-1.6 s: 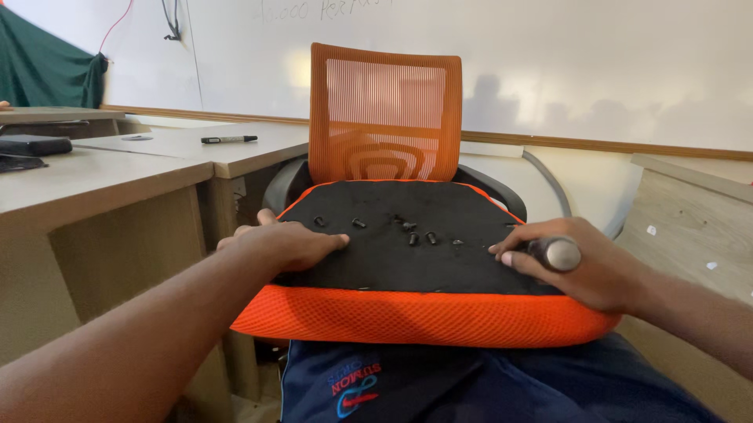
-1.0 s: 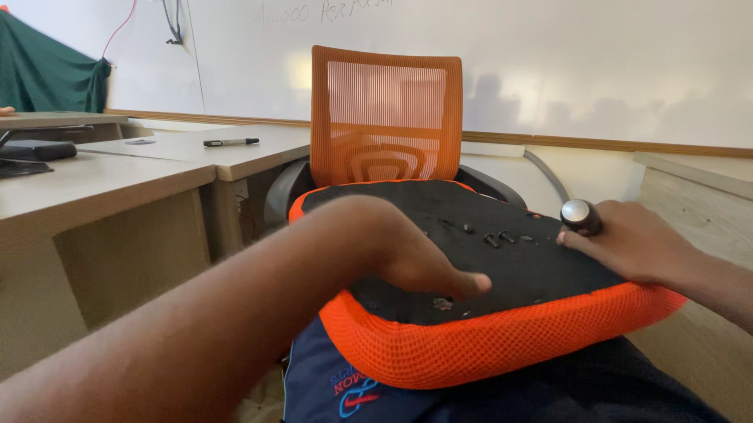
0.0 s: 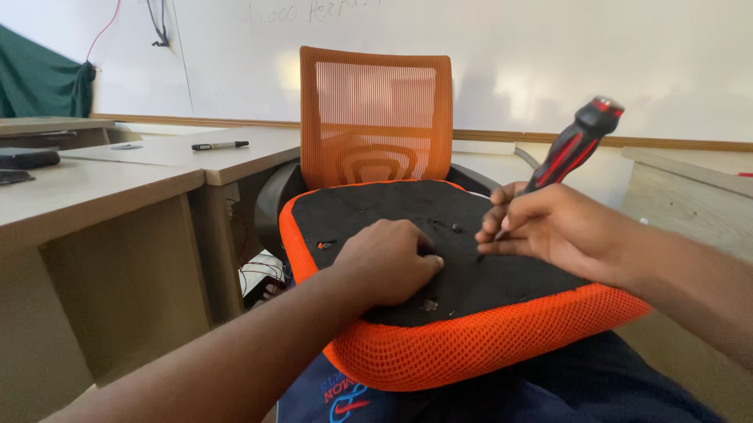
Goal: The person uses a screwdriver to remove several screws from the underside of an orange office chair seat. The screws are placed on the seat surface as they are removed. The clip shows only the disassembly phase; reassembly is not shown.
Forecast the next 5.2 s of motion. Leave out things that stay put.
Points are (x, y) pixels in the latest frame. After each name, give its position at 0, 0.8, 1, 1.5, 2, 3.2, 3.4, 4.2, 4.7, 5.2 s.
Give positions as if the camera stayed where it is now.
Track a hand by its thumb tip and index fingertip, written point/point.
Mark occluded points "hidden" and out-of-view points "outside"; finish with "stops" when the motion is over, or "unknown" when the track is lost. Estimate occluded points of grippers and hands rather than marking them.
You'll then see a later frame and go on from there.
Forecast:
red and black screwdriver: (559, 165) (470, 162) (460, 161) (461, 158) (451, 159) (434, 158) (438, 157) (494, 152) (453, 172) (428, 194)
left hand: (437, 266)/(426, 259) (428, 259)/(421, 250) (429, 261)/(418, 253) (430, 259)/(415, 252) (430, 261)/(415, 252) (426, 260)/(414, 253) (427, 262)/(414, 254) (430, 252)/(422, 246) (413, 217)/(415, 233) (414, 237)/(412, 233)
right hand: (508, 219)/(498, 207) (437, 205)/(441, 194) (434, 214)/(431, 198) (433, 210)/(431, 217) (428, 212)/(427, 218) (421, 223)/(421, 226) (421, 221)/(422, 225) (448, 196)/(444, 207) (434, 224)/(431, 230) (419, 264)/(415, 270)

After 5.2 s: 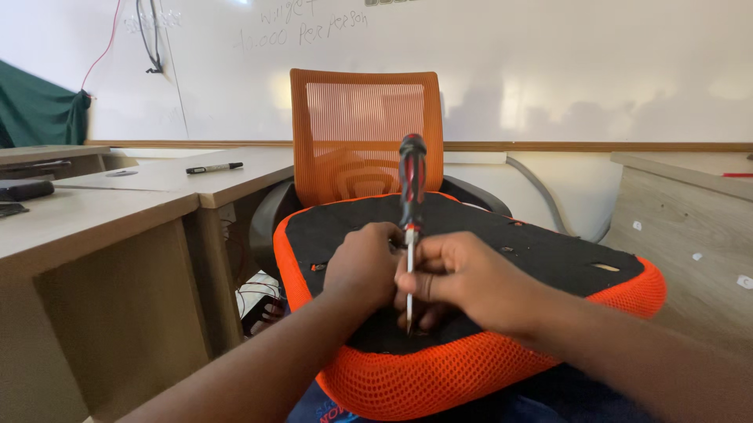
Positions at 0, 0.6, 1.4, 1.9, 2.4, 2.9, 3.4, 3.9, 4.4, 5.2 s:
orange chair seat with black underside: (444, 287) (441, 288) (441, 277) (441, 269) stops
red and black screwdriver: (412, 211) (407, 197) (453, 198) (474, 194) (490, 191) (488, 189) (480, 191) (457, 190) (447, 191) (467, 187)
left hand: (402, 253)/(401, 248) (416, 279)/(405, 267) (446, 329)/(445, 281) (484, 316)/(457, 277) (490, 299)/(476, 281) (466, 307)/(463, 298) (471, 312)/(463, 299) (481, 308)/(464, 299) (484, 306)/(458, 304) (487, 307)/(461, 304)
right hand: (406, 281)/(402, 286) (409, 278)/(406, 280) (449, 274)/(446, 272) (475, 264)/(475, 268) (473, 250)/(479, 259) (470, 258)/(470, 258) (467, 267)/(466, 270) (461, 228)/(456, 231) (447, 202)/(446, 188) (457, 199)/(454, 196)

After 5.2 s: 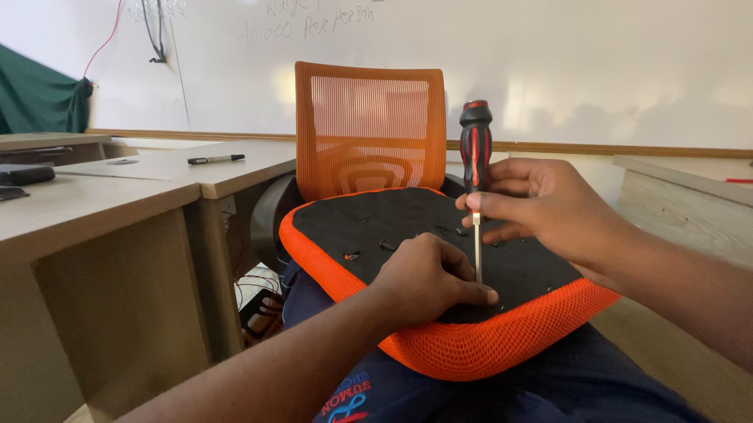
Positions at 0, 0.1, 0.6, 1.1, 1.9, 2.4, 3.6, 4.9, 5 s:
red and black screwdriver: (476, 182) (475, 182) (478, 181) (481, 181) (467, 191) (484, 191) (500, 196) (494, 190) (501, 190)
left hand: (492, 302)/(466, 299) (492, 302)/(466, 299) (493, 305)/(466, 301) (494, 306)/(465, 301) (493, 301)/(465, 301) (496, 304)/(462, 303) (480, 287)/(491, 276) (475, 306)/(477, 287) (477, 307)/(475, 287)
right hand: (467, 194)/(462, 191) (462, 198)/(465, 189) (469, 203)/(468, 190) (471, 202)/(468, 193) (456, 110)/(437, 119) (461, 86)/(466, 123) (510, 102)/(475, 126) (474, 241)/(469, 225) (480, 250)/(476, 235)

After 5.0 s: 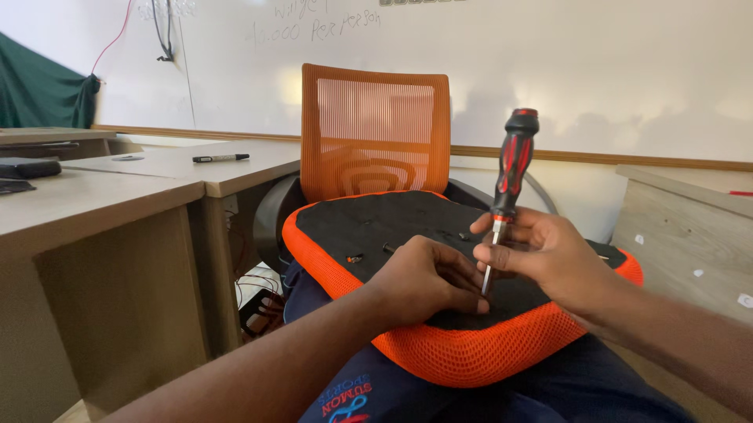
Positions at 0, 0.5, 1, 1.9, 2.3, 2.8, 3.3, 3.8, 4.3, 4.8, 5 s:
red and black screwdriver: (506, 196) (503, 196) (494, 194) (497, 190) (500, 191) (494, 189) (478, 193) (482, 190) (493, 191) (475, 190) (475, 192)
left hand: (480, 312)/(479, 292) (479, 314)/(471, 289) (476, 313)/(470, 288) (480, 313)/(475, 287) (470, 285)/(476, 281) (448, 283)/(449, 260) (451, 287)/(452, 280) stops
right hand: (484, 255)/(479, 240) (495, 239)/(482, 245) (482, 250)/(471, 235) (481, 248)/(474, 231) (481, 242)/(477, 227) (476, 242)/(469, 222) (478, 237)/(462, 223) (482, 234)/(472, 218) (470, 238)/(469, 231) (468, 232)/(461, 221) (473, 229)/(458, 223)

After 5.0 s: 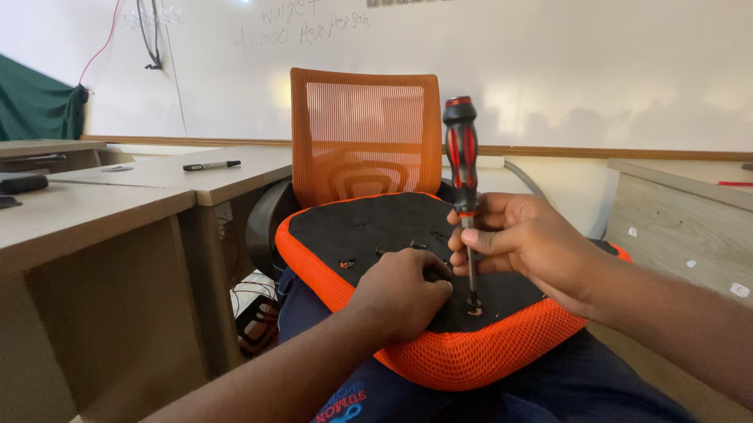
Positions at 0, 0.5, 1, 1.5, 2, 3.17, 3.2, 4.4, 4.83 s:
red and black screwdriver: (465, 193) (476, 192) (485, 193) (482, 190) (456, 192) (476, 187) (474, 187) (488, 185) (485, 185)
right hand: (463, 231)/(449, 225) (465, 238)/(465, 226) (473, 236)/(462, 227) (474, 237)/(456, 225) (467, 244)/(449, 237) (477, 237)/(459, 230) (477, 236)/(458, 230) (471, 242)/(459, 228) (469, 244)/(464, 232)

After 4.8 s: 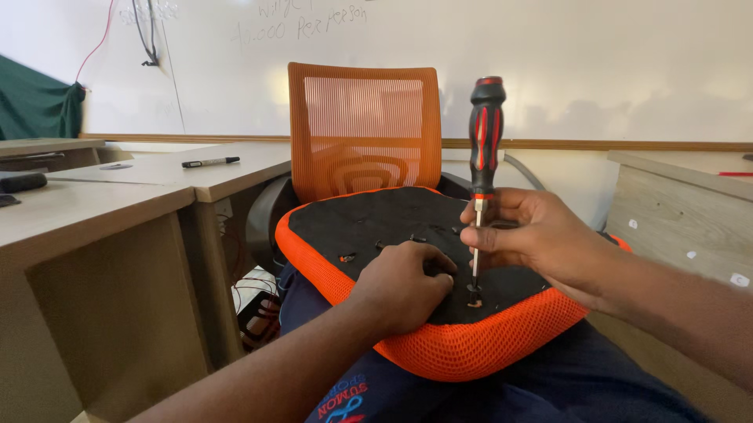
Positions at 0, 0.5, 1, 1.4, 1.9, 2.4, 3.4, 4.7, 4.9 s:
red and black screwdriver: (482, 175) (476, 175) (477, 174) (475, 172) (468, 172) (483, 172) (451, 175) (489, 169) (479, 167)
left hand: (445, 282)/(450, 276) (447, 282)/(448, 275) (447, 282)/(448, 274) (446, 282)/(450, 275) (448, 281)/(448, 273) (447, 282)/(450, 273) (447, 291)/(443, 269) (501, 303)/(461, 311) (485, 304)/(464, 295)
right hand: (467, 234)/(462, 223) (466, 231)/(457, 223) (463, 229)/(457, 219) (478, 227)/(456, 215) (475, 227)/(454, 216) (470, 229)/(468, 225) (463, 231)/(454, 237) (464, 229)/(459, 218) (463, 239)/(461, 231)

